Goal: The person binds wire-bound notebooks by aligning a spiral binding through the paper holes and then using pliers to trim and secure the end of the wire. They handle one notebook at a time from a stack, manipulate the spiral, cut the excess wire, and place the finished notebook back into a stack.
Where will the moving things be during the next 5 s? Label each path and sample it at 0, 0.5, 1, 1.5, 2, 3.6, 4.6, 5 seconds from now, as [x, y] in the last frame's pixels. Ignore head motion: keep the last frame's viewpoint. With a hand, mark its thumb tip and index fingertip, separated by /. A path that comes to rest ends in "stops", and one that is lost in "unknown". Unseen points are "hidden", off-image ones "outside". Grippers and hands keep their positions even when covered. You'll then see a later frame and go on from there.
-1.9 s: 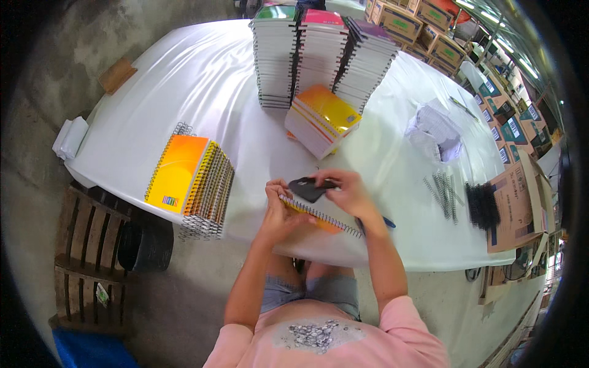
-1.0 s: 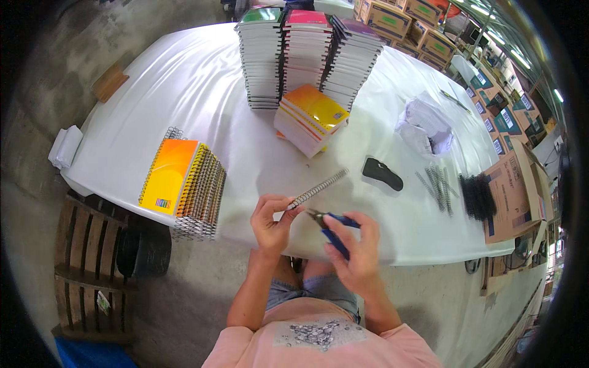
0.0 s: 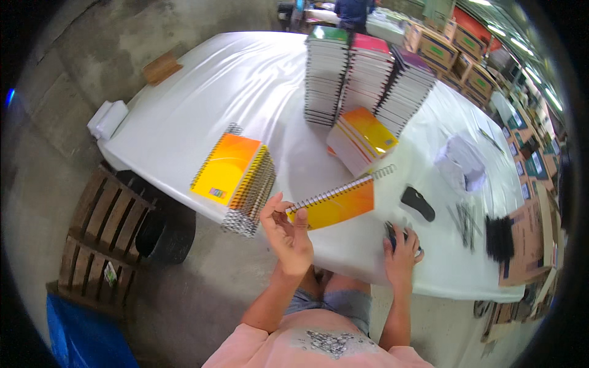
yellow-orange notebook: [335, 204] [224, 163] [219, 175] [232, 168] [226, 167] stops
yellow-orange notebook: [370, 131] [370, 131] [370, 131] [370, 131] [366, 130] [335, 224] [330, 223] [331, 221]
black spiral wire coil: hidden hidden hidden hidden hidden [460, 213] [376, 233] [371, 237]
left hand: [304, 210]/[279, 196] [197, 187]/[184, 182] [185, 188]/[196, 167] [205, 176]/[210, 167] [153, 220]/[153, 204] [356, 235]/[345, 218] stops
right hand: [383, 241]/[396, 225] [274, 138]/[270, 122] [203, 166]/[185, 161] [268, 133]/[258, 137] [371, 114]/[392, 102] [460, 221]/[462, 215] [369, 233]/[369, 225] [368, 239]/[365, 232]

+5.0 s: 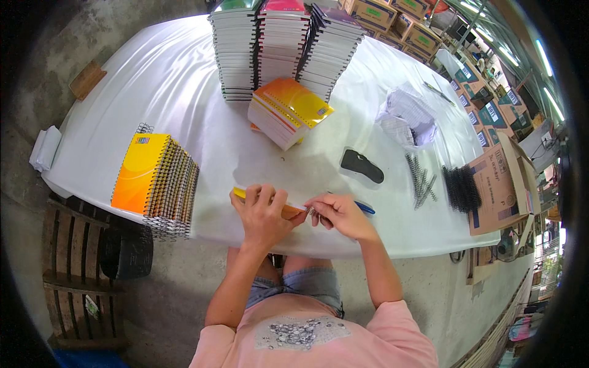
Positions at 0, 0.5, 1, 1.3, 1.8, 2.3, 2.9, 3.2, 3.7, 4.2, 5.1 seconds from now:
black rubber pad: [362, 166] [362, 166] [308, 219] [306, 197] [318, 185] [314, 202] [275, 196] [344, 168] stops
blue-handled pliers: [363, 209] [363, 209] [363, 209] [363, 209] [363, 209] [363, 209] [363, 209] [363, 209] [302, 225] [284, 243] [345, 210]
yellow-orange notebook: [268, 203] [270, 203] [272, 208] [278, 208] [277, 215] [289, 219] [294, 221] [288, 206] [273, 194] [269, 185] [118, 171]
black spiral wire coil: [315, 213] [327, 220] [332, 231] [322, 221] [308, 224] [311, 224] [305, 217] [292, 195] [282, 188] [280, 179] [107, 153]
left hand: [299, 214]/[285, 199] [296, 214]/[279, 200] [295, 217]/[275, 202] [287, 215]/[276, 201] [299, 228]/[271, 205] [297, 224]/[270, 195] [291, 215]/[260, 191] [268, 198]/[254, 189] [268, 203]/[224, 180] [266, 210]/[232, 196] [107, 203]/[87, 208]
right hand: [312, 215]/[307, 208] [336, 198]/[330, 188] [328, 213]/[321, 204] [323, 209]/[311, 203] [318, 195]/[314, 187] [315, 208]/[311, 199] [303, 200]/[289, 191] [353, 195]/[356, 176] [306, 237]/[306, 213] [289, 245]/[280, 223] [157, 133]/[156, 121]

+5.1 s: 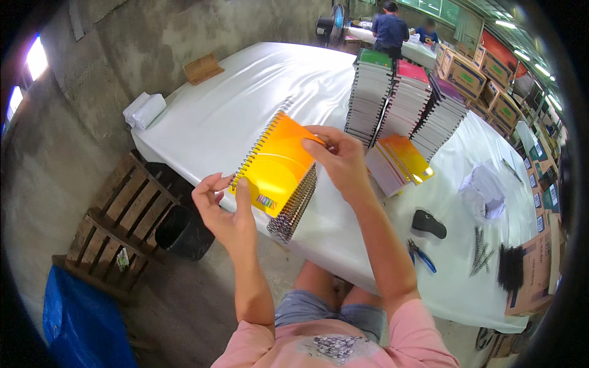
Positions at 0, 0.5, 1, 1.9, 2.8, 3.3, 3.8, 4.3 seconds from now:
black rubber pad: [428, 224] [428, 224] [428, 224] [428, 224] [428, 224] [428, 224] [419, 222] [387, 249]
yellow-orange notebook: [406, 157] [406, 157] [415, 160] [358, 241] [358, 240] [359, 239] [351, 239] [354, 239]
black spiral wire coil: hidden hidden hidden [478, 243] [397, 251] [384, 247] [381, 253] [386, 271]
left hand: [244, 185]/[220, 180] [245, 178]/[249, 172] [249, 262]/[233, 235] [371, 252]/[363, 235] [379, 252]/[375, 240] [373, 248]/[368, 235] [363, 244]/[354, 228] [367, 250]/[354, 234]
right hand: [309, 148]/[307, 138] [300, 151]/[296, 143] [421, 164]/[430, 162] [477, 251]/[482, 241] [391, 254]/[392, 244] [386, 251]/[382, 243] [409, 235]/[411, 224] [382, 260]/[381, 246]

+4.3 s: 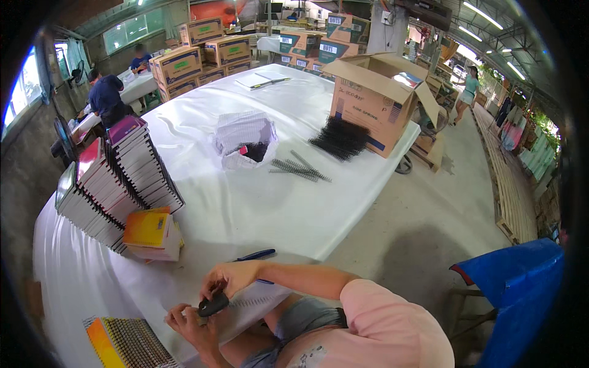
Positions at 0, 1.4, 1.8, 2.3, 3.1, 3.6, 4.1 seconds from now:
black rubber pad: [214, 303] [209, 310] [225, 222] [231, 222] stops
blue-handled pliers: [255, 260] [255, 260] [255, 260] [247, 292] [240, 284] [248, 272] [248, 272]
yellow-orange notebook: [195, 320] [197, 314] [207, 304] [196, 297] [179, 308] [119, 357] [93, 336]
black spiral wire coil: [243, 302] [233, 298] [204, 294] [198, 289] [176, 296] [113, 356] [107, 353]
left hand: [214, 309]/[194, 313] [223, 301]/[181, 307] [194, 305]/[181, 305] [200, 311]/[193, 317] [178, 322]/[163, 328] outside outside
right hand: [226, 307]/[211, 302] [206, 293]/[188, 296] [244, 237]/[228, 222] [248, 301]/[232, 277] [247, 295]/[236, 277] [123, 312]/[113, 303] [67, 335]/[69, 340]

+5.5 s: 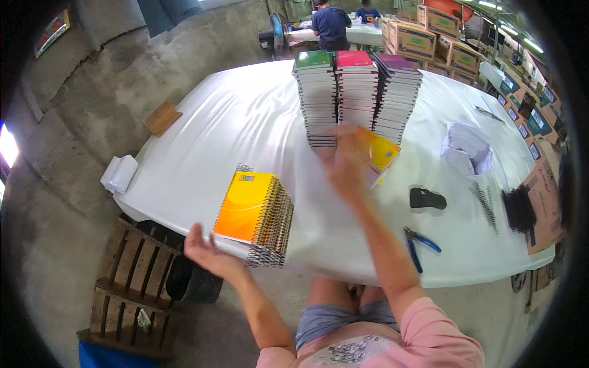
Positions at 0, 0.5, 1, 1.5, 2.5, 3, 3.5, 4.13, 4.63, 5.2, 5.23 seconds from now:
black rubber pad: [427, 199] [427, 199] [427, 199] [427, 199] [427, 199] [427, 199] [398, 254] [410, 237] [385, 248] [360, 221] [353, 238]
yellow-orange notebook: [380, 150] [383, 142] [359, 239] [360, 243] [355, 238] [359, 239] [363, 242] [363, 245] [356, 239] [365, 243] [366, 244]
black spiral wire coil: hidden hidden hidden [485, 201] [394, 247] [401, 251] [394, 257] [407, 255] [391, 253] [374, 243] [381, 247]
left hand: [187, 248]/[193, 230] [365, 246]/[349, 219] [352, 248]/[353, 236] [384, 245]/[366, 234] [382, 247]/[367, 232] [382, 248]/[365, 232] [381, 253]/[359, 240] [379, 254]/[359, 241] [371, 247]/[347, 228] [373, 249]/[337, 218] [372, 249]/[338, 218]
right hand: [324, 153]/[334, 132] [395, 147]/[406, 146] [480, 205]/[490, 194] [494, 200]/[491, 184] [397, 250]/[387, 241] [410, 232]/[404, 223] [401, 246]/[393, 235] [404, 245]/[397, 238] [390, 241]/[379, 232] [368, 227]/[357, 219] [366, 231]/[354, 223]

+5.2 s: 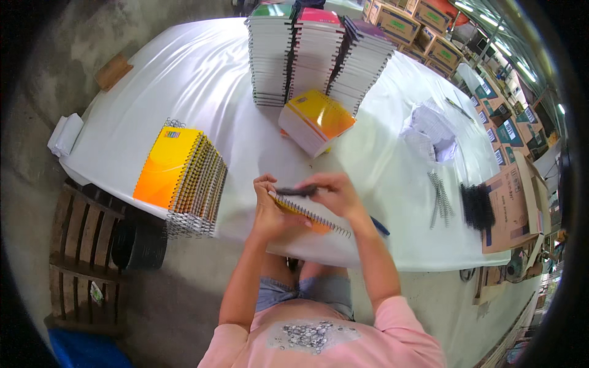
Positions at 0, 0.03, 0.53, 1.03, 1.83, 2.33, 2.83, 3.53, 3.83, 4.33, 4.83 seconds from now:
black rubber pad: [296, 191] [287, 210] [381, 179] stops
blue-handled pliers: [376, 225] [376, 225] [359, 221] [322, 234] [367, 218] stops
yellow-orange notebook: [302, 215] [303, 217] [301, 209] [299, 193] [289, 204] [151, 162] [162, 166] stops
yellow-orange notebook: [321, 113] [321, 113] [321, 113] [321, 113] [321, 113] [321, 113] [321, 113] [326, 112] [341, 110] [309, 200] [292, 210]
black spiral wire coil: [313, 216] [320, 221] [306, 201] [306, 189] [299, 183] [139, 137] [153, 148] hidden hidden hidden hidden
left hand: [311, 222]/[273, 184] [310, 222]/[274, 185] [289, 204]/[267, 188] [295, 209]/[260, 184] [243, 210]/[231, 186] [126, 201]/[114, 191] [139, 187]/[141, 174] [235, 266]/[206, 247] [302, 200]/[297, 186] [328, 220]/[314, 204] [321, 217]/[304, 209]
right hand: [307, 198]/[294, 188] [304, 202]/[291, 192] [364, 224]/[379, 200] [312, 250]/[315, 221] [353, 228]/[363, 207] [188, 131]/[188, 108] [181, 133]/[182, 118] [341, 118]/[350, 115] [357, 118]/[363, 114] [366, 213]/[375, 188] [438, 191]/[438, 186]

